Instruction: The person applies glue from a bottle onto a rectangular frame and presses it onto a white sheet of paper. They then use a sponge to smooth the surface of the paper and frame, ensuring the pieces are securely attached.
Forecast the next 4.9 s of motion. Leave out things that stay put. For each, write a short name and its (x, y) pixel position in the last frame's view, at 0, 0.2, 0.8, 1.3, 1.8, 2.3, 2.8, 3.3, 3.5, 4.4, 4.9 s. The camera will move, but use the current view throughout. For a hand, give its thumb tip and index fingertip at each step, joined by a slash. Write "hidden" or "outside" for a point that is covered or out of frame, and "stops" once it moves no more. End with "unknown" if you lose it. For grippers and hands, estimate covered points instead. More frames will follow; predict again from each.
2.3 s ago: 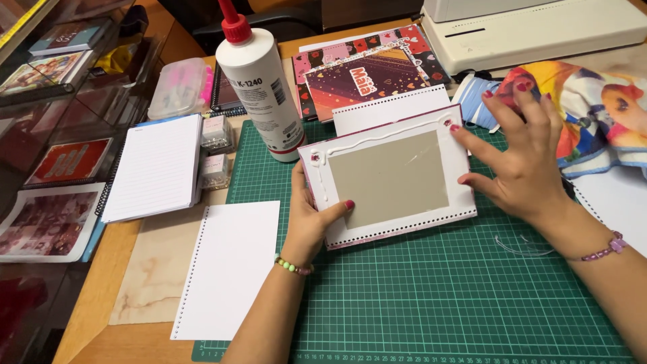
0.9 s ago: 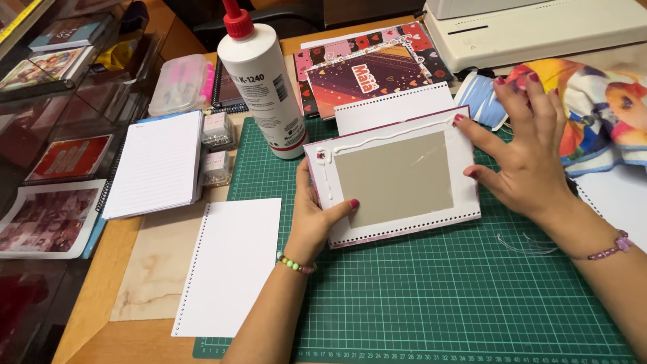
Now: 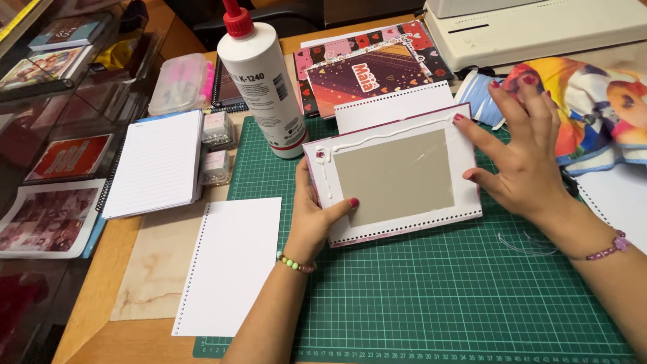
right hand: (467, 176)/(458, 121) (468, 180)/(460, 128) (464, 175)/(455, 120) (469, 176)/(462, 120) (446, 179)/(445, 119) (408, 191)/(401, 133) (374, 202)/(358, 145) (355, 209)/(337, 154) (354, 215)/(334, 163) (481, 146)/(456, 106) (495, 152)/(467, 108)

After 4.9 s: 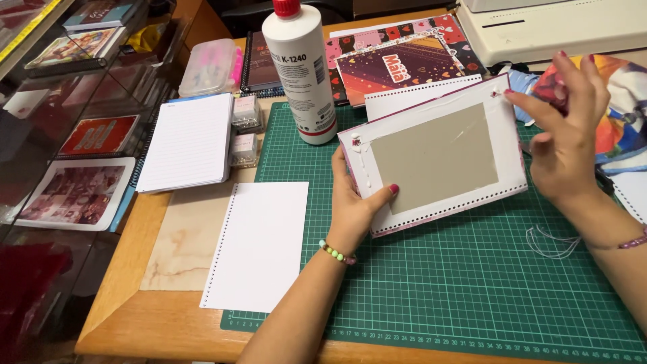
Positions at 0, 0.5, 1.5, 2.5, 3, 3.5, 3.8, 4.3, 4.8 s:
white-bordered grey cardboard cover: (434, 158) (434, 162) (438, 166) (438, 167) (436, 166) (447, 181) (459, 195) (447, 158) (422, 176)
left hand: (395, 187)/(353, 141) (397, 188)/(356, 143) (401, 192)/(361, 142) (400, 189)/(362, 142) (399, 191)/(361, 144) (405, 198)/(372, 144) (410, 206)/(385, 148) (397, 185)/(370, 148) (396, 186)/(359, 150)
right hand: (541, 138)/(509, 96) (425, 197)/(397, 138) (389, 206)/(369, 144) (389, 200)/(369, 142) (416, 194)/(395, 135) (440, 179)/(431, 104) (455, 172)/(423, 83) (466, 140)/(494, 54) (428, 172)/(429, 103)

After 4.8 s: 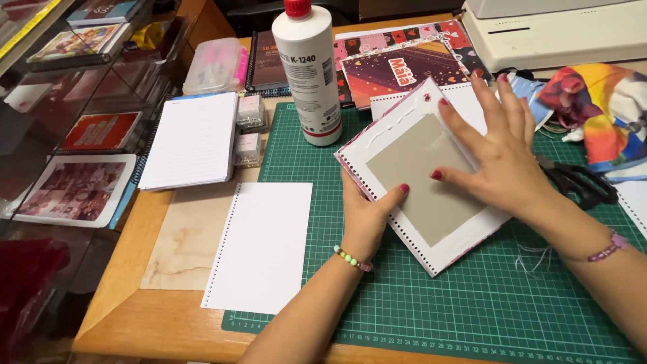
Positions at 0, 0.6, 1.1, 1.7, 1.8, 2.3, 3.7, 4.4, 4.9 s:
left hand: (404, 187)/(367, 150) (405, 186)/(369, 149) (404, 189)/(365, 148) (410, 191)/(364, 144) (409, 192)/(365, 145) (408, 188)/(371, 148) (406, 188)/(368, 149) (405, 188)/(367, 148) (393, 182)/(367, 133)
right hand: (436, 174)/(439, 105) (419, 164)/(415, 103) (389, 199)/(373, 139) (386, 203)/(363, 150) (386, 205)/(361, 152) (400, 216)/(370, 159) (448, 157)/(429, 106) (446, 164)/(434, 105) (567, 142)/(542, 90)

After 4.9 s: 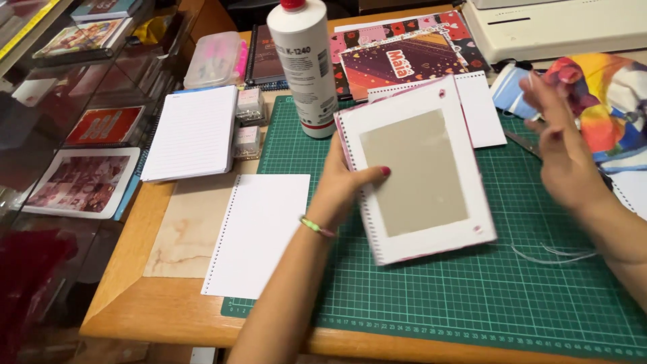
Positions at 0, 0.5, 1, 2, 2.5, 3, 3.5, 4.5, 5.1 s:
white-bordered grey cardboard cover: (414, 173) (389, 202) (429, 241) stops
colorful printed cloth: (602, 107) (602, 107) (602, 107) (602, 107) (627, 100) (632, 97) (619, 102) outside outside
left hand: (385, 171)/(361, 124) (390, 178)/(425, 144) (435, 215)/(458, 196) (472, 189)/(469, 163) (560, 78)/(540, 83) (573, 77)/(571, 79) (609, 98)/(593, 97) (600, 62)/(619, 78) outside
right hand: (553, 130)/(532, 79) (632, 158)/(569, 117) (622, 149)/(534, 138) (645, 148)/(540, 141) outside/(610, 117) outside/(605, 114) outside outside/(634, 96) outside

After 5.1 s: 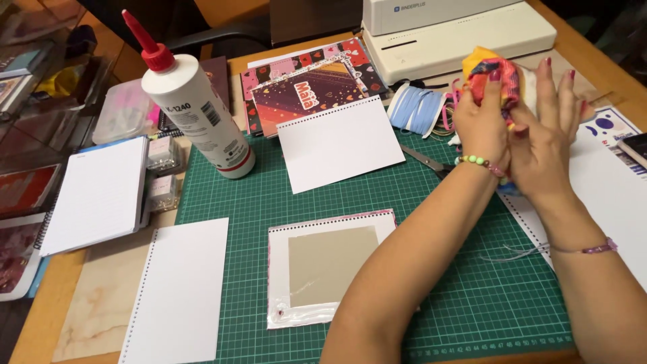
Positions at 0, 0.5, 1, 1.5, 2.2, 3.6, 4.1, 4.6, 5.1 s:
white hole-punched paper sheet: (340, 144) (340, 144) (340, 144) (340, 144) (335, 146) (343, 223) (347, 241) (373, 287) (349, 269)
colorful printed cloth: (501, 93) (508, 111) (514, 109) (520, 103) (493, 133) stops
left hand: (494, 80)/(496, 92) (505, 104)/(506, 108) (482, 92)/(485, 95) (475, 85)/(487, 97) (386, 118)/(381, 108) (269, 214)/(262, 233) (272, 226)/(259, 252) (290, 271)/(275, 297) (274, 250)/(263, 275)
right hand: (511, 132)/(496, 101) (523, 116)/(517, 80) (499, 127)/(498, 121) (517, 117)/(538, 118) (451, 117)/(451, 128) (404, 202)/(405, 201) (404, 215)/(405, 218) (432, 253)/(439, 269) (400, 236)/(419, 254)

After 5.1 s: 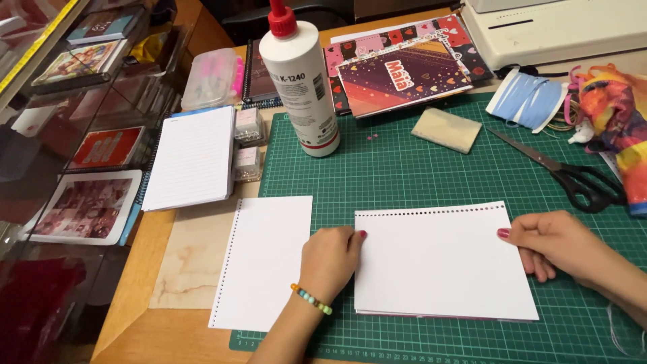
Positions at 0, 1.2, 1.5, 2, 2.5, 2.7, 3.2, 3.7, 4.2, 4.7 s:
left hand: (359, 232)/(346, 255) (390, 253)/(384, 219) (390, 253)/(384, 219) (392, 255)/(380, 212) (390, 255)/(379, 212) (390, 254)/(379, 212) (389, 256)/(378, 212) (388, 256)/(377, 212) (425, 276)/(412, 219) (470, 322)/(461, 242)
right hand: (499, 233)/(522, 256) (499, 228)/(521, 251) (498, 229)/(519, 252) (497, 230)/(521, 252) (494, 225)/(517, 249) (493, 226)/(518, 247) (491, 231)/(523, 247) (491, 233)/(523, 251) (486, 269)/(475, 223) (477, 281)/(461, 230)

